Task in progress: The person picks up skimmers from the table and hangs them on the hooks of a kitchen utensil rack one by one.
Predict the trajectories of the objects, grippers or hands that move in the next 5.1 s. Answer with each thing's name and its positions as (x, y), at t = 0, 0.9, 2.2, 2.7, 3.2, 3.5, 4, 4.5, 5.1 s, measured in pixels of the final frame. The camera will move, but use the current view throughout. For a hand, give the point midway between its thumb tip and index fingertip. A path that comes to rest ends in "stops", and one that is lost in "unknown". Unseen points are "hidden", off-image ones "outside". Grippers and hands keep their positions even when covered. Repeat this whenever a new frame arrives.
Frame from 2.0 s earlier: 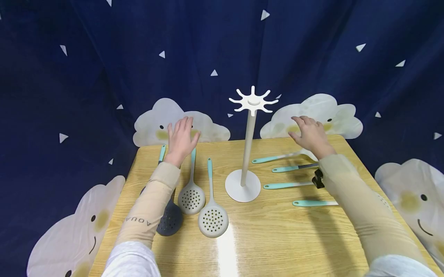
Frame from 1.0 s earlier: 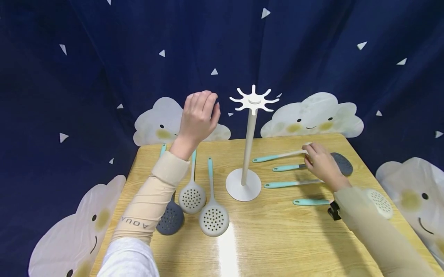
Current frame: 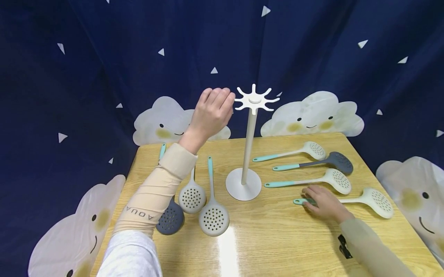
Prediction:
white skimmer with teal handle: (348, 201) (346, 199) (350, 175) (326, 158) (312, 142) (307, 138) (299, 133) (294, 132) hidden
right hand: (305, 197) (306, 201) (314, 162) (307, 145) (298, 126) (294, 118) (289, 110) (285, 108) unknown

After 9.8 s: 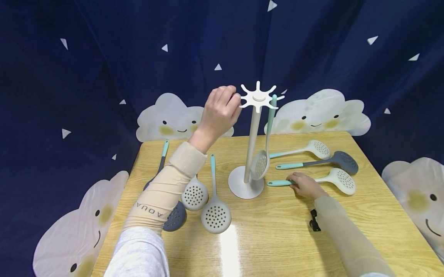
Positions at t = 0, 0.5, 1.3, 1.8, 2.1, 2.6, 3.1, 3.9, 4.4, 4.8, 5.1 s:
white skimmer with teal handle: (314, 180) (315, 178) (319, 169) (316, 161) (310, 155) (301, 152) (294, 150) (286, 149) (283, 148) (279, 148) (273, 148)
right hand: (290, 183) (291, 180) (299, 164) (301, 154) (299, 146) (295, 138) (290, 135) (281, 134) (278, 134) (274, 134) (270, 134)

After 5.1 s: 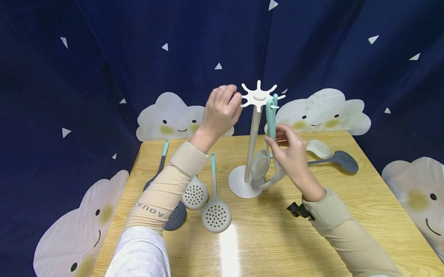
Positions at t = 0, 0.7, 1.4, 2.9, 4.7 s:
right hand: (271, 133) (266, 133) (265, 133) (271, 170) (252, 185)

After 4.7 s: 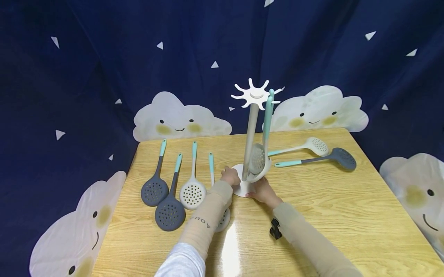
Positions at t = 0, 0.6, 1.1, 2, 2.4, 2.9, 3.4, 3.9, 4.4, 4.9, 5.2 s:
white skimmer with teal handle: (264, 137) (262, 134) (260, 133) (260, 132) (260, 132) (257, 130) (253, 129) stops
white skimmer with teal handle: (266, 144) (269, 141) (269, 139) (269, 138) (269, 138) (268, 136) (266, 133) (265, 131) stops

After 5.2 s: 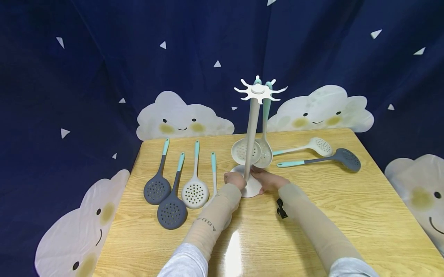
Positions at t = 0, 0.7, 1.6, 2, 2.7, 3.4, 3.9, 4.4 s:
left hand: (243, 185) (239, 183) (225, 121) (236, 103) (246, 97) stops
right hand: (256, 181) (257, 182) (281, 157) (293, 150) (294, 162) (292, 165) stops

